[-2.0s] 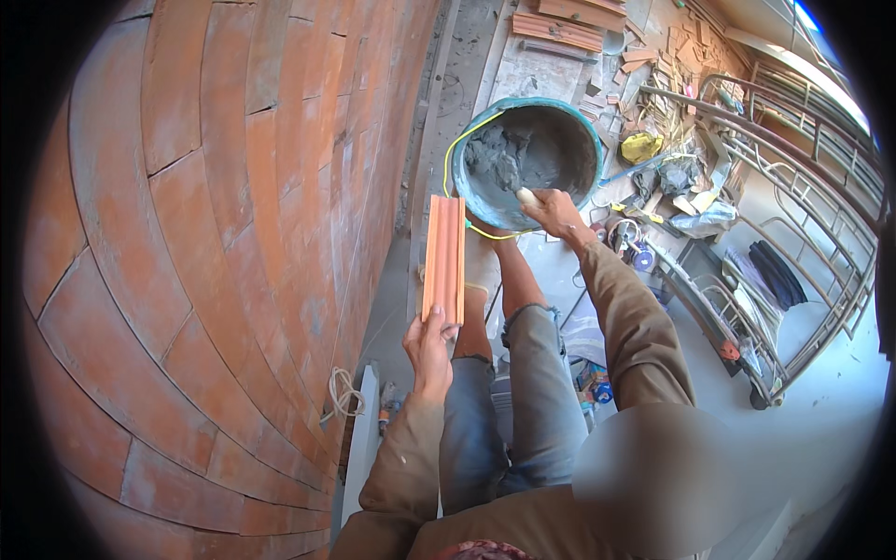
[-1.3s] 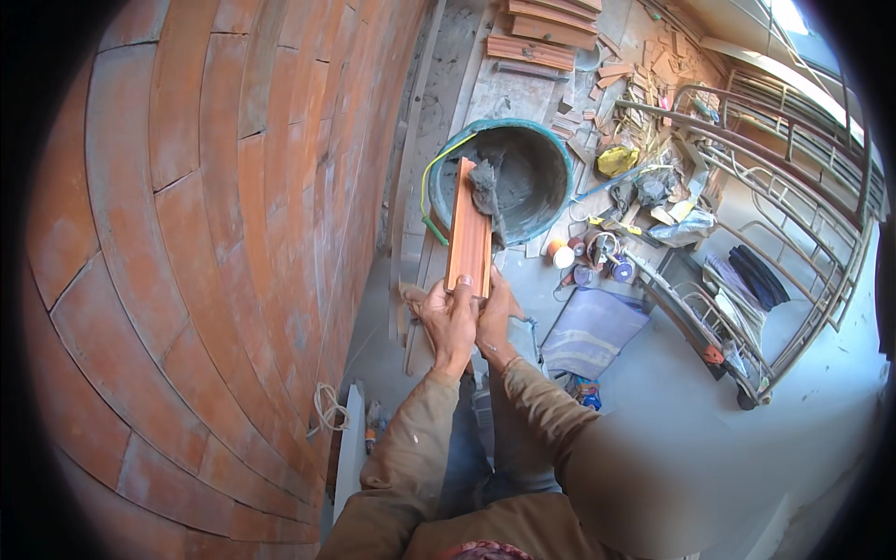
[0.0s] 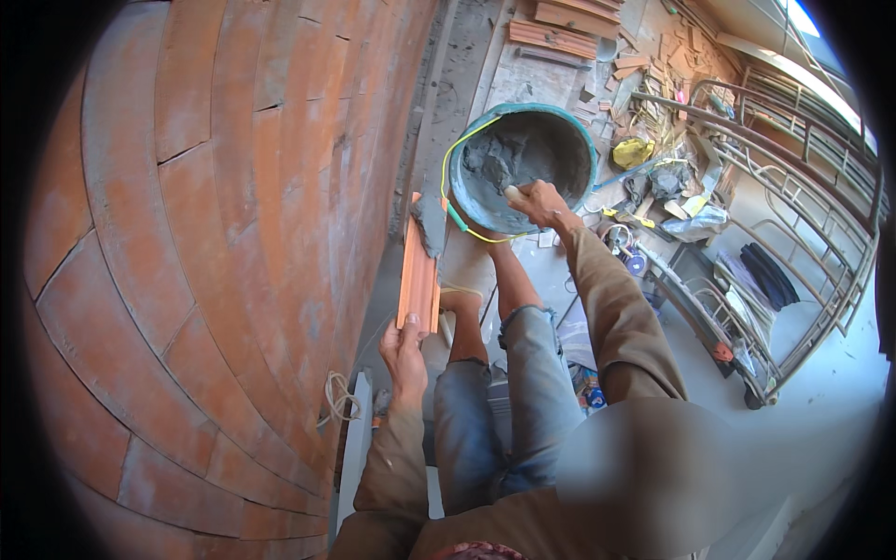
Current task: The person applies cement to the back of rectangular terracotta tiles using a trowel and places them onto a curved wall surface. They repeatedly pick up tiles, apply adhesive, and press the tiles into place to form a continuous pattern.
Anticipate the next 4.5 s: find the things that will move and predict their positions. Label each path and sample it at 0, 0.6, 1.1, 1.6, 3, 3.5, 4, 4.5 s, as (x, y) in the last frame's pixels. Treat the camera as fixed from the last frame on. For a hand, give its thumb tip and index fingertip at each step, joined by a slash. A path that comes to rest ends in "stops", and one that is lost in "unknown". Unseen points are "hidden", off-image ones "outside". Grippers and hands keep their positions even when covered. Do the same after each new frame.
rectangular terracotta tile: (421, 263) (457, 199) (436, 179) (408, 262) (435, 184) (409, 265) (426, 233) (462, 197)
trowel with pale handle: (505, 182) (508, 217) (535, 236) (493, 182) (537, 234) (510, 177) (512, 225) (496, 243)
left hand: (410, 317)/(418, 315) (445, 243)/(455, 250) (419, 231)/(423, 228) (395, 311)/(401, 309) (417, 232)/(424, 233) (394, 314)/(402, 314) (415, 278)/(421, 280) (447, 242)/(454, 248)
right hand: (509, 197)/(515, 201) (496, 280)/(513, 251) (535, 288)/(545, 265) (492, 198)/(501, 204) (540, 278)/(548, 259) (503, 196)/(509, 202) (524, 255)/(521, 252) (487, 305)/(505, 280)

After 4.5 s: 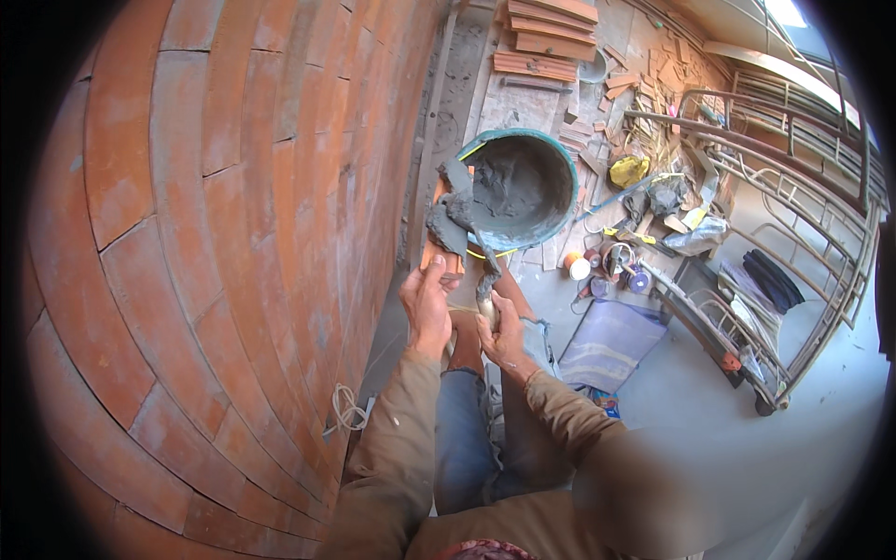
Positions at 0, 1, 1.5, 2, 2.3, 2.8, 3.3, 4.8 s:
rectangular terracotta tile: (448, 217) (436, 228) (428, 241) (422, 253) (416, 323) hidden hidden hidden
trowel with pale handle: (484, 259) (481, 265) (503, 273) (502, 213) (545, 238) hidden hidden hidden
left hand: (436, 257)/(443, 262) (422, 268)/(427, 270) (404, 281)/(410, 285) (403, 310)/(411, 308) (387, 402)/(398, 386) outside unknown
right hand: (478, 316)/(494, 292) (495, 316)/(501, 292) (540, 288)/(521, 289) (507, 221)/(518, 230) (469, 245)/(456, 215) unknown

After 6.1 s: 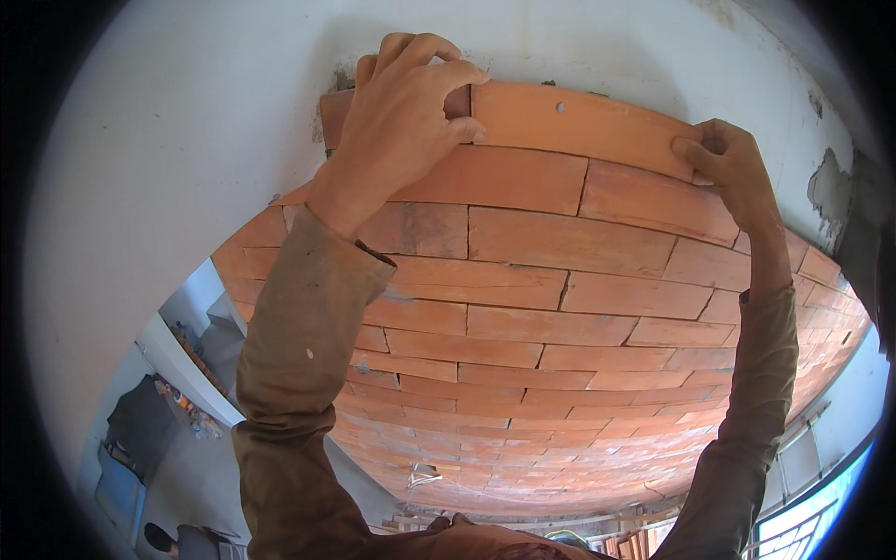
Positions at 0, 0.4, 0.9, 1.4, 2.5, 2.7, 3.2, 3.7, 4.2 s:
rectangular terracotta tile: (588, 123) (586, 125) (583, 124) (556, 119) (556, 121) (567, 121) (571, 123) (576, 120) (585, 123)
right hand: (677, 141)/(683, 142) (677, 141)/(684, 144) (681, 142)/(691, 144) (683, 151)/(685, 150) (680, 148)/(683, 161) (681, 148)/(685, 163) (685, 146)/(686, 155) (686, 154)/(694, 143) (683, 161)/(697, 131)

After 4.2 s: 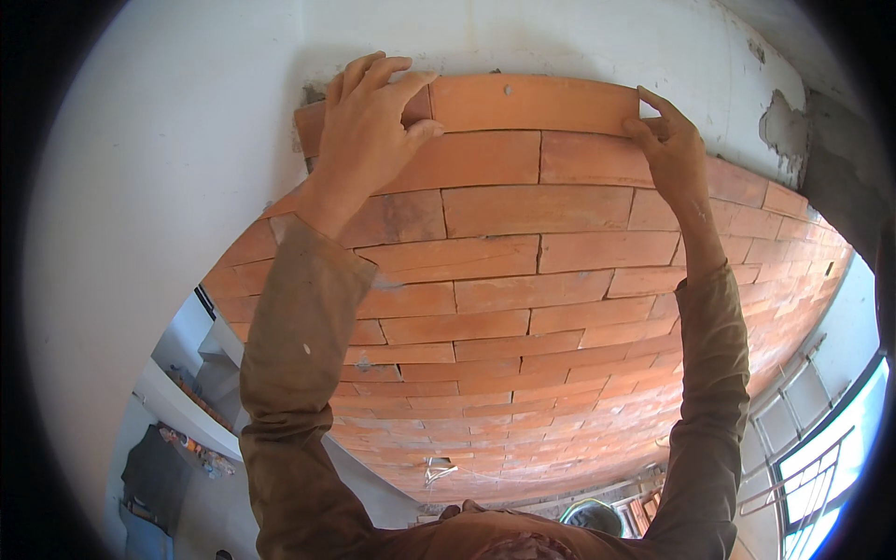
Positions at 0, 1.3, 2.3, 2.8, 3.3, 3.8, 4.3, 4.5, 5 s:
teal cement bucket with yellow handle: (592, 519) (592, 519) (592, 519) (592, 519) (592, 519) (592, 519) (592, 519) (597, 527) (637, 512)
rectangular terracotta tile: hidden (637, 519) (637, 519) (637, 519) (637, 519) (643, 514) (647, 545) outside outside
left hand: (427, 122)/(429, 75) (457, 491)/(455, 486) (441, 506)/(429, 514) (465, 510)/(457, 513) (444, 516)/(436, 519) (557, 519)/(552, 511) (557, 517)/(548, 508) (567, 524)/(558, 523) (639, 534)/(631, 529)
right hand: (629, 119)/(638, 92) (522, 518)/(518, 514) (529, 553)/(529, 553) (609, 522)/(613, 523) (633, 504)/(637, 502) (637, 504)/(642, 501) (649, 542)/(663, 548) outside outside

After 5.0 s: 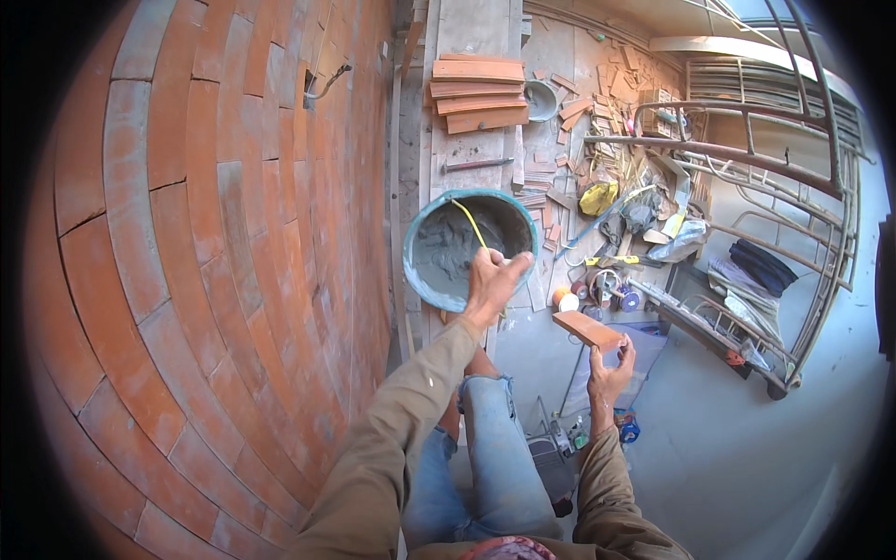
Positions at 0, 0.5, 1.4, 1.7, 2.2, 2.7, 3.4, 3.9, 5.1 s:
teal cement bucket with yellow handle: (470, 251) (459, 200) (472, 243) (485, 210) (455, 218) stops
rectangular terracotta tile: (588, 330) (585, 306) (591, 342) (583, 339) (561, 342) hidden hidden hidden hidden
left hand: (530, 256)/(507, 261) (474, 207)/(467, 217) (501, 236)/(486, 237) (509, 201)/(497, 207) (440, 254)/(434, 242) unknown
right hand: (597, 348)/(624, 333) (597, 334)/(629, 316) (604, 367)/(637, 350) (593, 366)/(624, 349) (631, 386)/(646, 329) unknown

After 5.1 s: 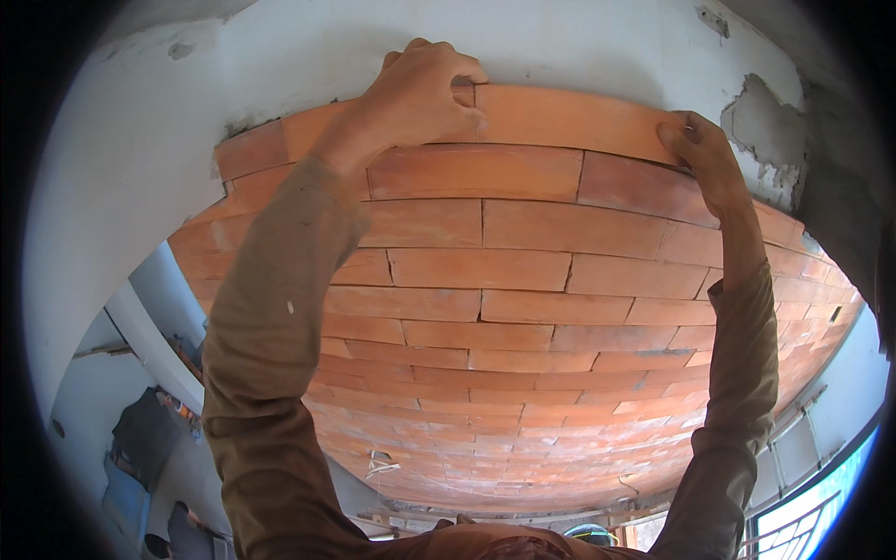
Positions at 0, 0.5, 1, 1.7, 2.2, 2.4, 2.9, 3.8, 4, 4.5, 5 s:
rectangular terracotta tile: (581, 119) (653, 57) (665, 73) (580, 121) (575, 118) (577, 120) (580, 123) (577, 123) (579, 122) (581, 126) (633, 267)
left hand: (483, 114)/(477, 76) (667, 50)/(621, 51) outside (461, 77)/(471, 68) (482, 106)/(476, 84) (489, 118)/(488, 88) (472, 104)/(467, 80) (477, 127)/(479, 83) (474, 125)/(475, 79) (483, 119)/(477, 82) (506, 291)/(476, 249)
right hand: (663, 124)/(661, 124) (747, 34)/(748, 6) (669, 50)/(659, 31) (618, 114)/(610, 100) (619, 114)/(611, 101) (623, 108)/(620, 92) (667, 147)/(667, 138) (662, 150)/(662, 141) (663, 148)/(665, 142) (663, 144)/(670, 145) (705, 292)/(713, 272)

